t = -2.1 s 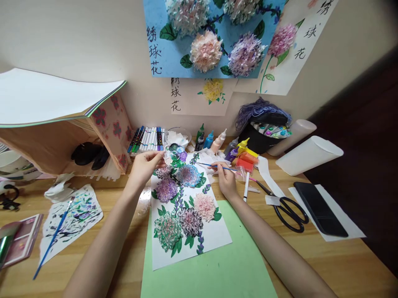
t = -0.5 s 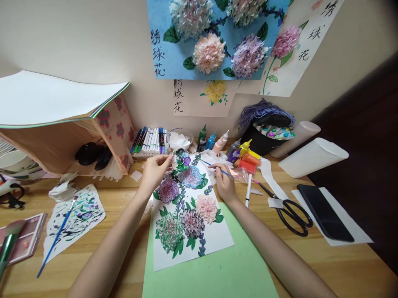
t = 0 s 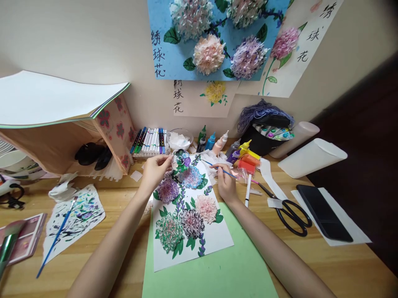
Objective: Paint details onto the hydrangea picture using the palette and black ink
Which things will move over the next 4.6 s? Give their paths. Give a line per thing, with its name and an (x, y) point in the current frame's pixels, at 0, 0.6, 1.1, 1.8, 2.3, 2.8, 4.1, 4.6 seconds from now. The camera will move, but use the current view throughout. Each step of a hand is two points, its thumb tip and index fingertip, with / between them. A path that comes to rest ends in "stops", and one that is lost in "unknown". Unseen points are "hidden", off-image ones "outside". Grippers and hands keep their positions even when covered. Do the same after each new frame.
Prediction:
right hand: (219, 168)/(212, 168) (226, 166)/(217, 166) (212, 169)/(204, 172) (215, 162)/(209, 163) (216, 162)/(210, 164) (217, 162)/(210, 164) (223, 161)/(215, 163) (229, 160)/(217, 166)

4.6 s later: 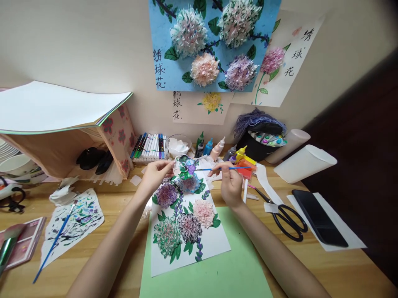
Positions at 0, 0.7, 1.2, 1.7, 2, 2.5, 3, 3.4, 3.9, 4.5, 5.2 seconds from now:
small round paint palette: (185, 166) (156, 179) (132, 220) (142, 223) (139, 225) (124, 209) (127, 198) stops
thin blue paintbrush: (223, 169) (258, 166) (222, 188) (188, 203) (189, 204) (227, 181) (266, 166) (207, 223) (130, 224) (83, 238) (80, 269)
left hand: (178, 162)/(176, 166) (144, 178)/(145, 177) (122, 222)/(123, 222) (130, 227)/(133, 224) (127, 228)/(130, 225) (115, 209)/(116, 212) (117, 194)/(118, 192) (69, 228)/(78, 220) (26, 271)/(41, 261) (23, 275)/(40, 265) (131, 227)/(136, 222)
right hand: (224, 165)/(213, 170) (265, 164)/(247, 165) (226, 187)/(213, 194) (187, 205)/(178, 206) (188, 208)/(178, 206) (220, 186)/(210, 186) (263, 164)/(255, 168) (197, 233)/(182, 230) (114, 234)/(107, 230) (91, 255)/(82, 252) unknown

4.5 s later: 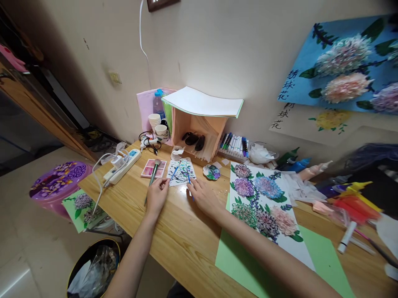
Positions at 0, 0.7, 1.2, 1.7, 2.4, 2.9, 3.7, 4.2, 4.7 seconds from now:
thin blue paintbrush: (189, 180) (204, 190) stops
hydrangea picture on white paper: (264, 209) (264, 209) (264, 209) (272, 210) (255, 204) (264, 213) (280, 219) (278, 220) (276, 219)
left hand: (169, 180)/(170, 181) (226, 188)/(223, 188) (245, 193)/(237, 189) (249, 199)/(243, 195) (239, 195)/(229, 186) (246, 186)/(244, 182) (275, 186)/(277, 184) (281, 187)/(285, 187) (254, 156)/(250, 159)

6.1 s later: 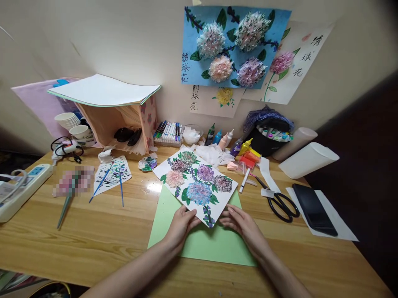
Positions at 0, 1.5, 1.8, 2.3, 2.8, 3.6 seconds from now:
hydrangea picture on white paper: (195, 182) (188, 193) (196, 173) (198, 172) (196, 171) (194, 180)
left hand: (199, 208)/(199, 203) (147, 190)/(155, 182) (146, 175)/(167, 175) (164, 180)/(167, 173) (163, 171)/(166, 164) (159, 176)/(165, 167)
right hand: (228, 208)/(224, 206) (222, 153)/(219, 151) (240, 165)/(241, 161) (245, 184)/(246, 180) (240, 186)/(235, 178) (233, 192)/(233, 188)

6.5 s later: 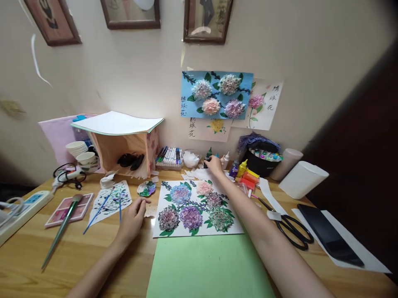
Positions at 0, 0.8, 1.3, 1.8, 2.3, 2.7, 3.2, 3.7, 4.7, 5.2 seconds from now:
thin blue paintbrush: (120, 210) (120, 210) (120, 210) (120, 210) (120, 210) (120, 210) (120, 210) (117, 227) (121, 178) (124, 175)
black ink bottle: hidden (130, 201) (131, 205) (132, 207) (130, 212) (127, 213) (116, 206) (48, 203) (86, 214) (82, 215)
black pointed ink bottle cap: hidden (136, 187) (133, 193) (144, 196) hidden hidden hidden (159, 179) stops
left hand: (148, 201)/(150, 202) (147, 202)/(145, 197) (148, 209)/(148, 204) (149, 209)/(149, 203) (144, 217)/(144, 217) (139, 225)/(146, 216) (136, 212)/(140, 201) (72, 200)/(76, 191) (113, 213)/(114, 210) (113, 214)/(112, 212)

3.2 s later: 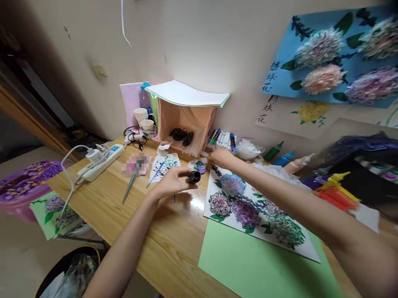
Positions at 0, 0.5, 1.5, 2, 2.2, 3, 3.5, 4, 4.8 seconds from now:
thin blue paintbrush: (174, 195) (172, 192) (176, 148) (178, 146) (176, 149) (178, 147) (179, 141) (196, 138) (198, 128)
black ink bottle: (193, 177) (134, 156) (157, 173) (155, 173) (156, 173) (165, 181) (163, 176) (179, 182) (179, 183)
crumpled white tissue: (164, 149) (164, 149) (164, 149) (164, 149) (164, 149) (164, 149) (164, 149) (164, 149) (162, 141)
left hand: (198, 187)/(201, 177) (148, 157)/(148, 151) (172, 179)/(171, 176) (173, 180)/(170, 177) (173, 180)/(170, 177) (180, 186)/(176, 183) (179, 184)/(177, 180) (181, 185)/(182, 172) (149, 141)/(152, 139)
right hand: (212, 161)/(213, 162) (174, 188)/(178, 188) (179, 146)/(179, 151) (180, 147)/(179, 152) (179, 152)/(179, 157) (180, 148)/(179, 154) (181, 143)/(180, 149) (199, 138)/(195, 143) (205, 129)/(196, 135)

